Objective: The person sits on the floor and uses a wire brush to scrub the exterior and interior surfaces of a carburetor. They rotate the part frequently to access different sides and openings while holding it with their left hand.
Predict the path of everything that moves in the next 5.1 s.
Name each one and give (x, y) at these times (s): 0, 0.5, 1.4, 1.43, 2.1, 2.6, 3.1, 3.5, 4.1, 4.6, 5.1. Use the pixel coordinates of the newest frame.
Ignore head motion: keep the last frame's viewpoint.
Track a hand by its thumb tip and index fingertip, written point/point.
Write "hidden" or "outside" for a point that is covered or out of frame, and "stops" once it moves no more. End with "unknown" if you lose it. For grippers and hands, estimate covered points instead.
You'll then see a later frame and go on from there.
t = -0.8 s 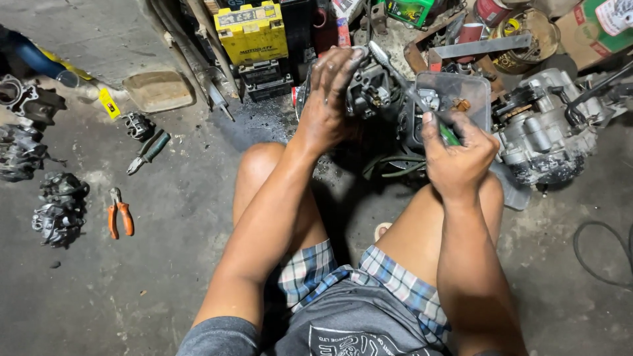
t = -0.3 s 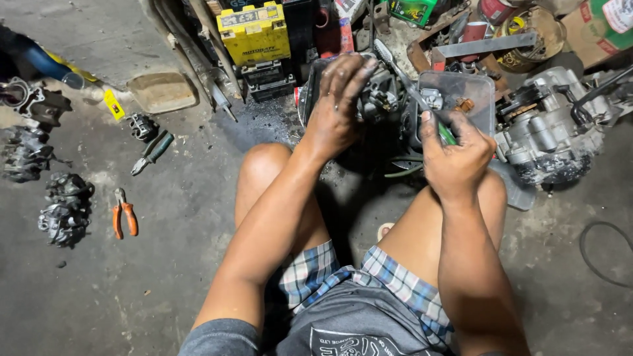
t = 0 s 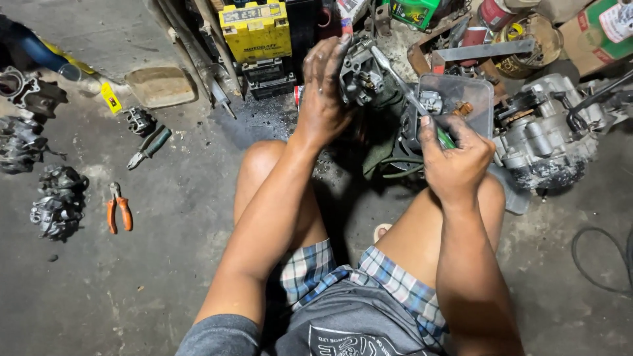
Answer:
silver metal carburetor: (360, 75) (359, 78) (337, 69) (337, 73) (315, 73) (322, 78) (326, 78) (333, 80) stops
green-handled wire brush: (411, 97) (406, 98) (424, 84) (423, 87) (387, 101) (405, 93) (401, 98) (412, 94) (406, 101) (420, 96) (403, 105)
left hand: (347, 85)/(344, 45) (358, 108)/(345, 45) (344, 83)/(289, 29) (338, 79)/(294, 34) (289, 56)/(316, 60) (300, 74)/(306, 84) (313, 74)/(324, 74) (325, 81)/(324, 79) (320, 81)/(328, 73) (311, 69)/(332, 75) (313, 63)/(336, 76)
right hand: (428, 123)/(437, 126) (422, 123)/(430, 118) (439, 107)/(430, 117) (434, 108)/(428, 116) (407, 121)/(406, 119) (425, 108)/(414, 115) (423, 114)/(423, 117) (436, 108)/(433, 111) (433, 118)/(438, 117) (446, 110)/(445, 119) (420, 117)/(422, 121)

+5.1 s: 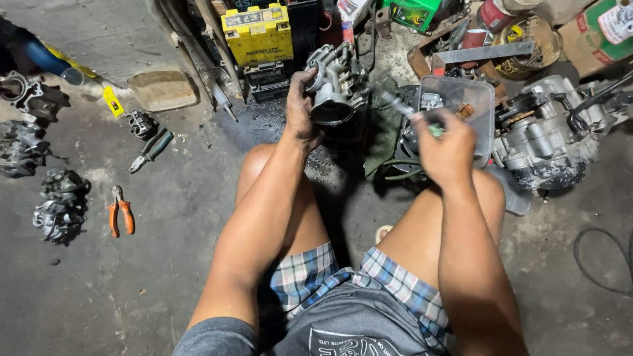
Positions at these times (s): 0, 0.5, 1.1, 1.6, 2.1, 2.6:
left hand: (312, 65)/(335, 78) (321, 65)/(298, 63) (333, 68)/(310, 58) (335, 70)/(314, 55) (333, 94)/(337, 85) (331, 79)/(316, 58)

